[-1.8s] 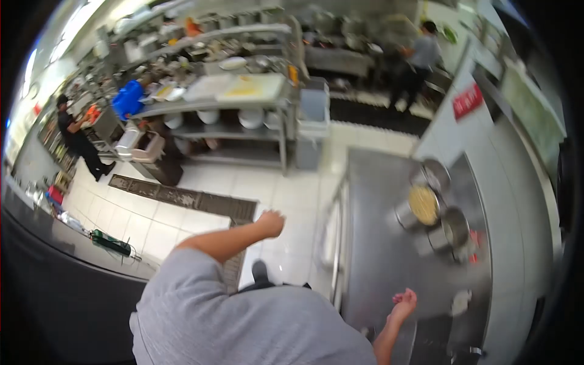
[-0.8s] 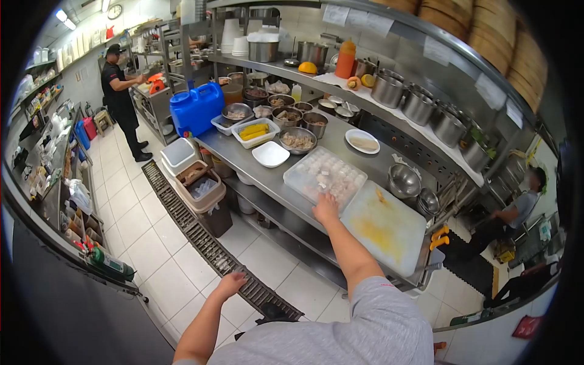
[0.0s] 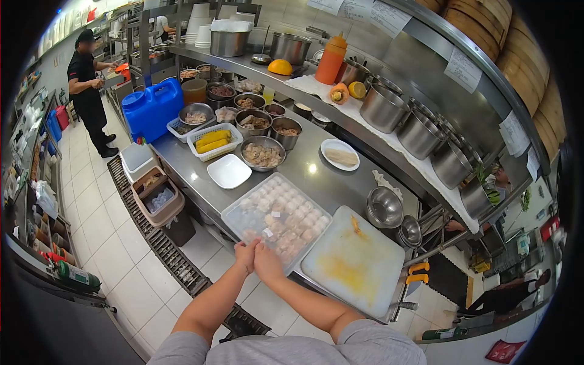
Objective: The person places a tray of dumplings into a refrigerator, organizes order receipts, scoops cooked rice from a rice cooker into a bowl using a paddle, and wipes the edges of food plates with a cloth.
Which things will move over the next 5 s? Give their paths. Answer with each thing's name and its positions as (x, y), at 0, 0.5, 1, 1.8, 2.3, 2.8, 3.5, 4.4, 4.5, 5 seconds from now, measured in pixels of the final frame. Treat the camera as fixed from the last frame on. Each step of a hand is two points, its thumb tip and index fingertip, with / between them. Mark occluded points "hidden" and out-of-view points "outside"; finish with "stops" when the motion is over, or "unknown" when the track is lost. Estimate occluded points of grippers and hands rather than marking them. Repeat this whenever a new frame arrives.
clear lidded tray of dumplings: (276, 222) (245, 249) (227, 281) hidden hidden hidden hidden hidden hidden hidden
left hand: (256, 236)/(247, 241) (223, 274)/(223, 260) (190, 312)/(191, 294) unknown
right hand: (257, 254)/(259, 252) (276, 238)/(290, 223) (253, 273)/(257, 267) unknown

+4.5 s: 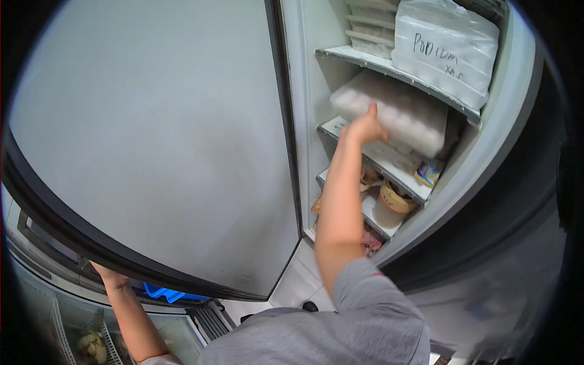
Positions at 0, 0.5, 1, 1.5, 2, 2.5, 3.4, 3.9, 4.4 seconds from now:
dark grey refrigerator door: (164, 146) (336, 147) (416, 100) stops
glass chiller door: (227, 100) (227, 100) (227, 100) (230, 78) (174, 77) (160, 61) (160, 61) (160, 61) hidden
left hand: (92, 236)/(103, 225) (141, 293)/(141, 250) (241, 116)/(237, 91) (227, 42)/(221, 44) (149, 69)/(147, 71) (204, 26)/(198, 19) unknown
right hand: (374, 104)/(381, 126) (336, 241)/(334, 242) (314, 309)/(316, 312) (242, 122)/(243, 118) (209, 4)/outside outside unknown

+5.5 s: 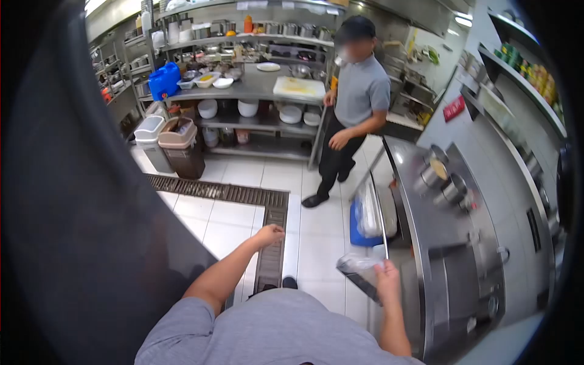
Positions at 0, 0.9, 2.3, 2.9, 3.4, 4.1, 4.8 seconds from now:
small plastic-wrapped food packet: (362, 276) (215, 110) hidden hidden hidden hidden hidden
green cloth: hidden hidden hidden (43, 202) (43, 202) (32, 189) (32, 196)
left hand: (284, 234)/(282, 231) (194, 137)/(192, 136) (133, 165)/(133, 171) (86, 170)/(86, 175) (48, 178)/(45, 184) (32, 183)/(29, 186) unknown
right hand: (372, 265)/(374, 265) (222, 106)/(222, 110) (220, 54)/(222, 53) (100, 92)/(99, 91) (55, 129)/(54, 129) (28, 170)/(28, 171) unknown

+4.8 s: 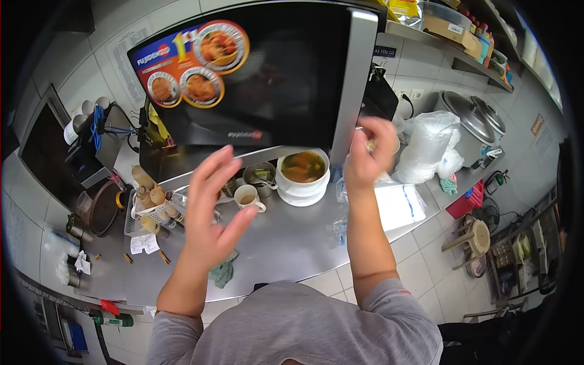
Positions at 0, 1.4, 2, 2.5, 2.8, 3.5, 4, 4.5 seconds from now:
black microwave door: (255, 82) (232, 89) (208, 76) hidden hidden hidden hidden hidden
white bowl of noodles: hidden (474, 233) (289, 272) (61, 313) (58, 333) hidden hidden hidden
left hand: (255, 210)/(240, 167) (352, 160)/(325, 144) (299, 149)/(285, 130) outside outside outside outside unknown
right hand: (360, 125)/(368, 123) (471, 281)/(490, 267) (338, 349)/(345, 354) (81, 328)/(74, 324) (68, 336)/(64, 334) unknown

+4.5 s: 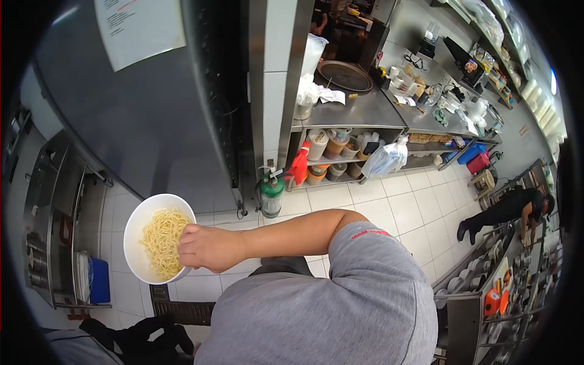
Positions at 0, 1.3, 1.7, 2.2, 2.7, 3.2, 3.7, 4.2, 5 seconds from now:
left hand: (185, 339)/(193, 340) outside (242, 361)/(244, 358) outside (206, 306)/(205, 301) (247, 323)/(246, 319) (234, 362)/(236, 356) unknown

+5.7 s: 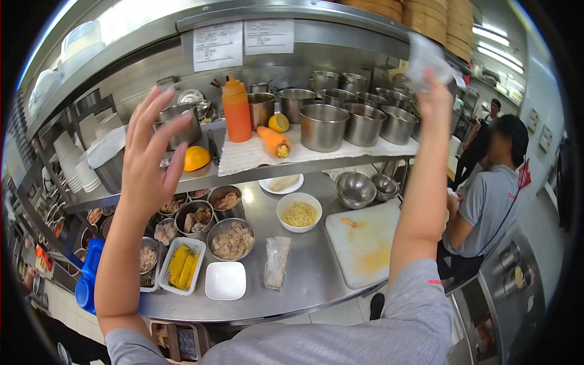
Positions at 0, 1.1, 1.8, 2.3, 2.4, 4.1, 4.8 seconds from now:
bunch of order receipts: (427, 62) (438, 69) hidden hidden hidden hidden hidden
left hand: (177, 144)/(187, 118) (142, 296)/(138, 282) outside unknown
right hand: (427, 68)/(430, 65) (442, 64)/(448, 62) (141, 363)/(136, 362) (115, 364)/(115, 363) (99, 360)/(98, 359) unknown

